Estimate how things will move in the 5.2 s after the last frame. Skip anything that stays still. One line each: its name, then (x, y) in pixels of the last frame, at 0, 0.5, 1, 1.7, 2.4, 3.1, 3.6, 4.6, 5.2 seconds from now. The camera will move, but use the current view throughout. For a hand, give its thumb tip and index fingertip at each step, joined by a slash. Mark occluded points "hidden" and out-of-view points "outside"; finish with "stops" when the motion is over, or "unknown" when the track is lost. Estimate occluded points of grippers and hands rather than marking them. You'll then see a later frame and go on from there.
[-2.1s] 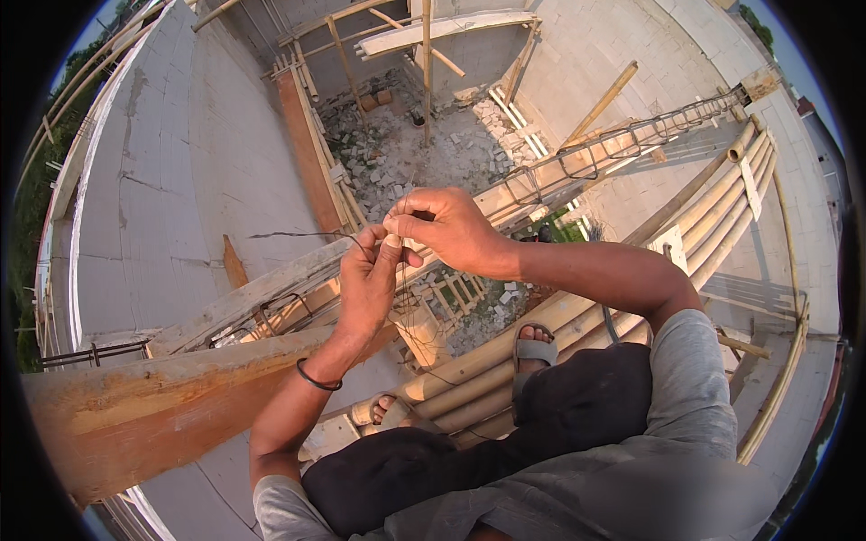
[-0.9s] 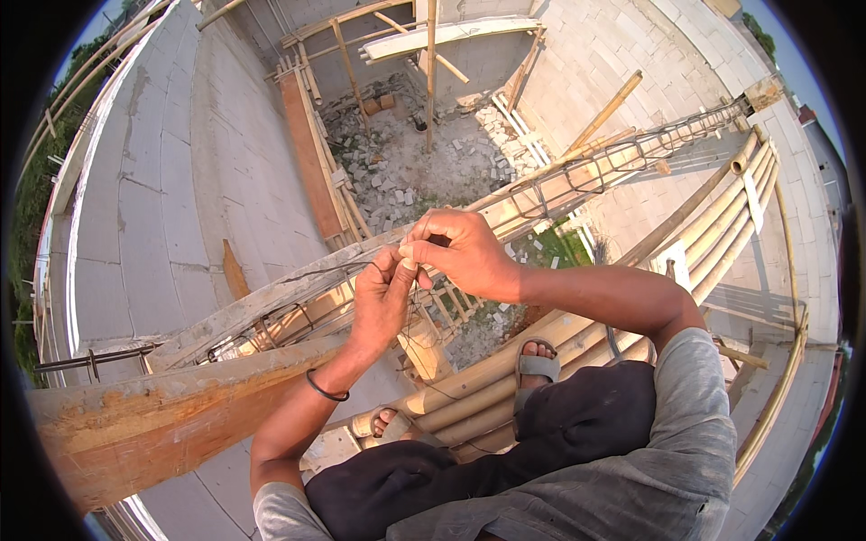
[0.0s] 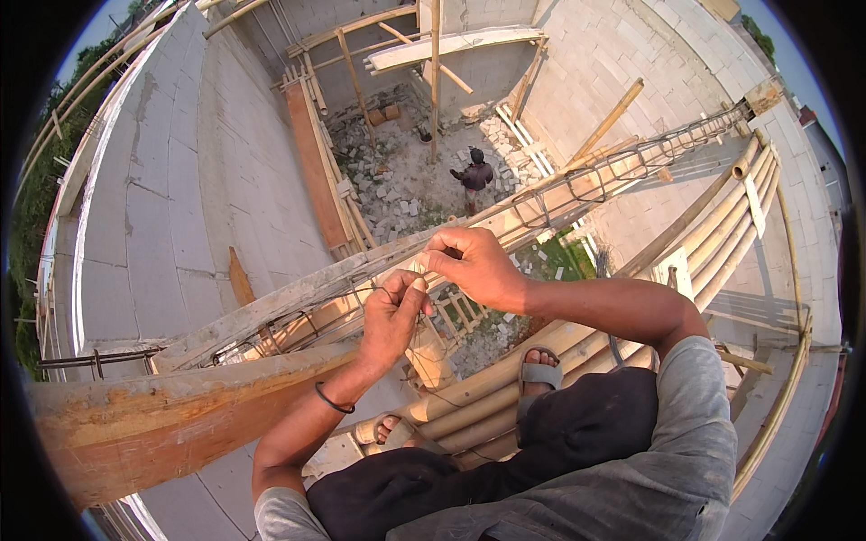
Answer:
thin dark tie wire: (421, 277) (423, 282) (420, 280) (413, 279) (415, 284) (424, 284) (423, 286) (436, 306) (434, 295)
left hand: (421, 280)/(427, 289) (425, 282)/(433, 297) (421, 281)/(429, 296) (414, 273)/(419, 280) (417, 284)/(422, 302) (422, 293)/(429, 300) (421, 289)/(428, 298) (438, 311)/(445, 316) (435, 300)/(444, 312)
right hand: (424, 260)/(431, 264) (426, 276)/(432, 275) (422, 271)/(428, 273) (429, 274)/(437, 273) (431, 281)/(440, 264) (448, 290)/(449, 277) (439, 302)/(444, 274) (453, 320)/(462, 305) (453, 285)/(450, 285)

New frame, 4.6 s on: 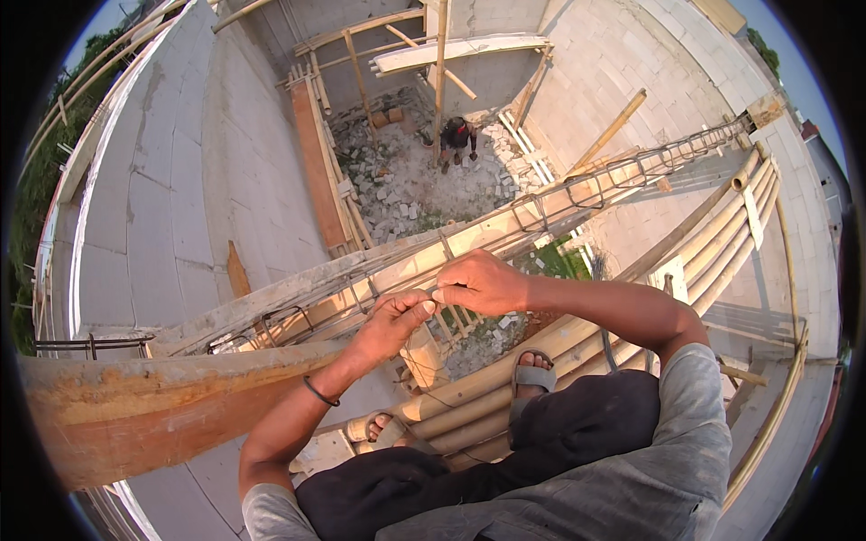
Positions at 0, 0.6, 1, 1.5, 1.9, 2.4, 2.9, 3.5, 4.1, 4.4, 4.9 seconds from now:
thin dark tie wire: (432, 298) (430, 287) (419, 273) (422, 276) (429, 281) (430, 279) (435, 267) (418, 269) (428, 286) (426, 296) (444, 248)
left hand: (434, 302)/(441, 308) (432, 291)/(440, 304) (418, 286)/(423, 307) (412, 293)/(416, 306) (410, 302)/(408, 304) (406, 312)/(405, 318) (388, 299)/(384, 312) (396, 303)/(396, 319) (402, 305)/(391, 310) (385, 286)/(375, 298) (399, 296)/(386, 308)
right hand: (449, 312)/(457, 298) (449, 277)/(446, 277) (463, 209)/(460, 204) (463, 214)/(471, 204) (465, 237)/(474, 230) (468, 236)/(479, 233) (511, 209)/(517, 204) (468, 231)/(470, 223) (479, 241)/(487, 242) (487, 300)/(499, 292) (473, 160)/(477, 153)

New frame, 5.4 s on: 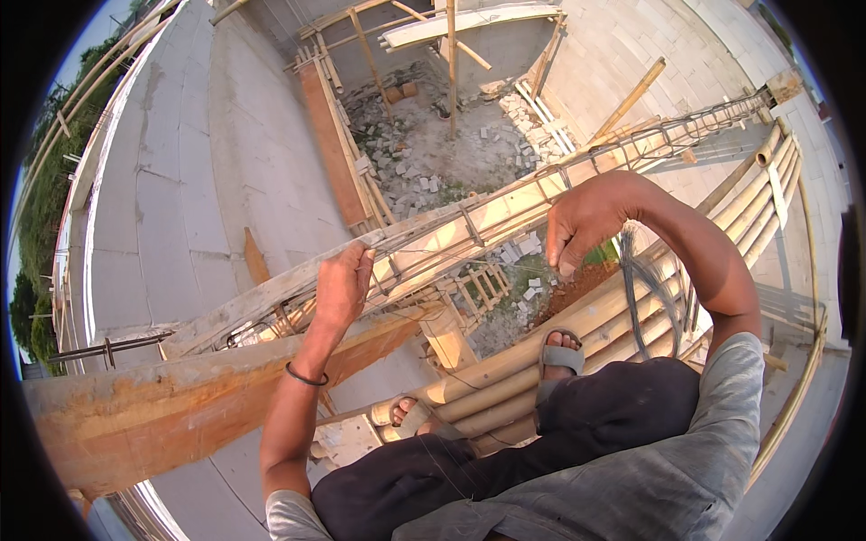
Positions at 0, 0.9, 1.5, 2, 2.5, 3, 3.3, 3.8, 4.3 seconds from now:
thin dark tie wire: (453, 249) (477, 200) (500, 180) (487, 158) (485, 161) (481, 149) (464, 188) (365, 316) (411, 263)
left hand: (376, 256)/(368, 262) (407, 287)/(397, 287) (385, 279)/(375, 278) (351, 265)/(344, 265) (350, 259)/(334, 270) (339, 252)/(329, 271) (315, 240)/(309, 261) (332, 239)/(328, 280) (405, 257)/(397, 296)
right hand: (559, 263)/(566, 263) (584, 97)/(577, 96) (624, 91)/(621, 95) (632, 78)/(628, 90) (641, 74)/(641, 82) (641, 56)/(640, 74) (624, 137)/(629, 141) (566, 125)/(557, 99) (442, 245)/(430, 231)

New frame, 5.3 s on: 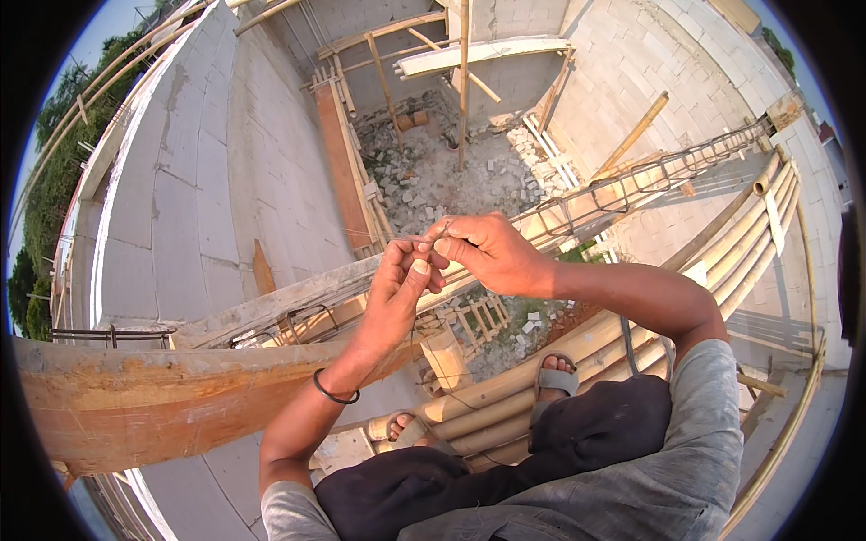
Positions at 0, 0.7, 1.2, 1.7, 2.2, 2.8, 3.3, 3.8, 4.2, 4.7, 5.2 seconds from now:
thin dark tie wire: (422, 257) (435, 267) (453, 289) (449, 284) (460, 299) (451, 284) (441, 284) (443, 298) (450, 289) stops
left hand: (422, 257)/(428, 253) (418, 257)/(432, 265) (449, 289)/(451, 299) (459, 280)/(454, 292) (463, 311)/(461, 322) (453, 294)/(452, 298) (437, 292)/(427, 303) (440, 306)/(436, 325) (452, 297)/(443, 304) (446, 297)/(439, 300) (450, 301)/(438, 307)
right hand: (439, 245)/(428, 243) (443, 261)/(437, 255) (452, 312)/(447, 288) (455, 298)/(440, 260) (479, 307)/(470, 298) (451, 281)/(474, 279) (451, 293)/(446, 269) (470, 297)/(454, 288) (453, 286)/(468, 280) (464, 291)/(462, 290) (463, 303)/(471, 288)

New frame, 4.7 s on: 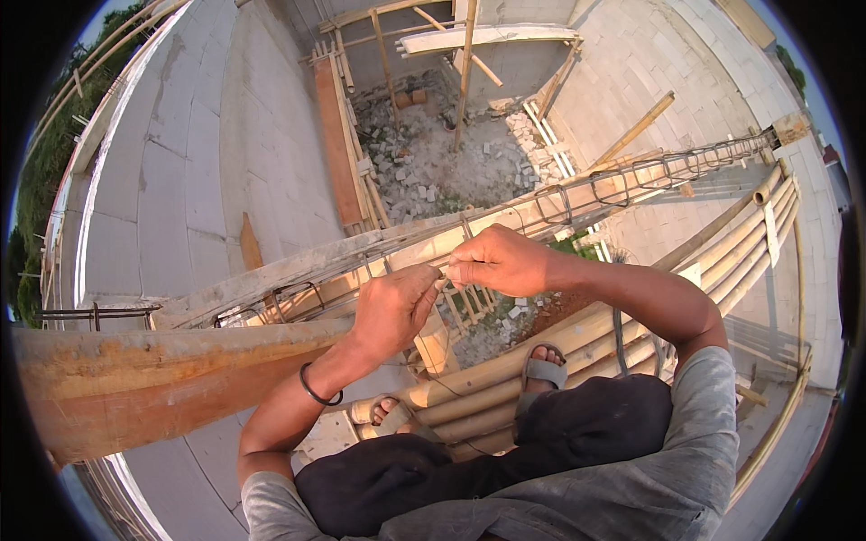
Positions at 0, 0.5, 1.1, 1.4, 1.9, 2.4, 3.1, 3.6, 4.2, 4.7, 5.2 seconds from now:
thin dark tie wire: (442, 275) (446, 278) (439, 273) (441, 273) (439, 274) (445, 293) (445, 288) (441, 288) (440, 284) (444, 274) (439, 272)
left hand: (439, 282)/(431, 283) (443, 286)/(430, 292) (432, 282)/(425, 276) (435, 285)/(425, 279) (430, 277)/(447, 280) (438, 307)/(458, 294) (453, 304)/(427, 298) (449, 301)/(419, 297) (442, 293)/(422, 289) (438, 291)/(443, 271) (431, 289)/(433, 279)
right hand: (458, 276)/(456, 275) (456, 288)/(465, 273) (456, 273)/(444, 257) (451, 270)/(450, 262) (450, 278)/(449, 270) (452, 297)/(461, 284) (450, 289)/(456, 292) (449, 295)/(449, 283) (451, 290)/(461, 282) (458, 281)/(470, 278) (452, 274)/(456, 267)

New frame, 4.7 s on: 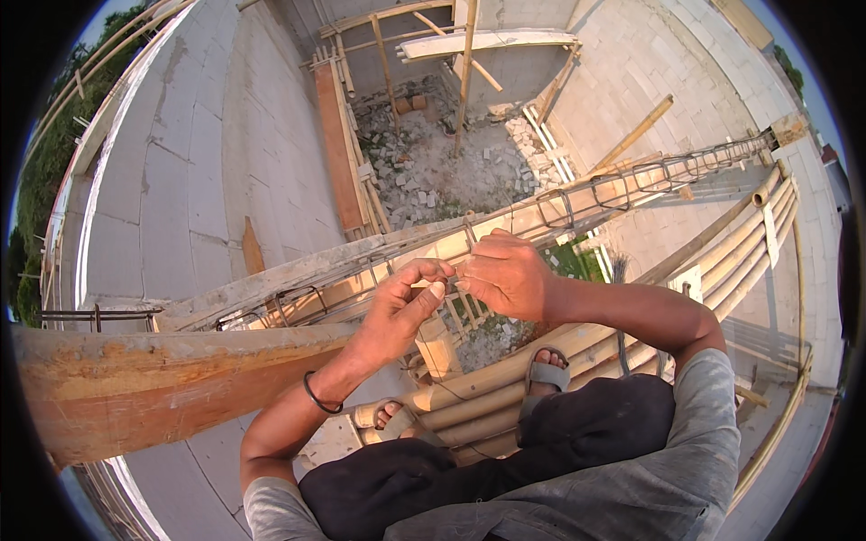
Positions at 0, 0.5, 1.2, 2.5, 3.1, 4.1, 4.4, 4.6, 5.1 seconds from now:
thin dark tie wire: (451, 277) (446, 275) (446, 289) (453, 288) (452, 299) (434, 265) (444, 248) (430, 238) (415, 220)
left hand: (444, 294)/(449, 274) (437, 292)/(439, 283) (444, 297)/(437, 293) (453, 303)/(443, 298) (459, 323)/(444, 306) (422, 277)/(419, 271) (410, 272)/(403, 261) (390, 267)/(384, 258) (379, 264)/(376, 273)
right hand: (464, 285)/(476, 281) (459, 277)/(462, 270) (457, 290)/(465, 282) (455, 285)/(465, 281) (454, 297)/(474, 310) (453, 270)/(454, 258) (473, 227)/(466, 222) (471, 205)/(465, 196) (462, 151)/(460, 148)

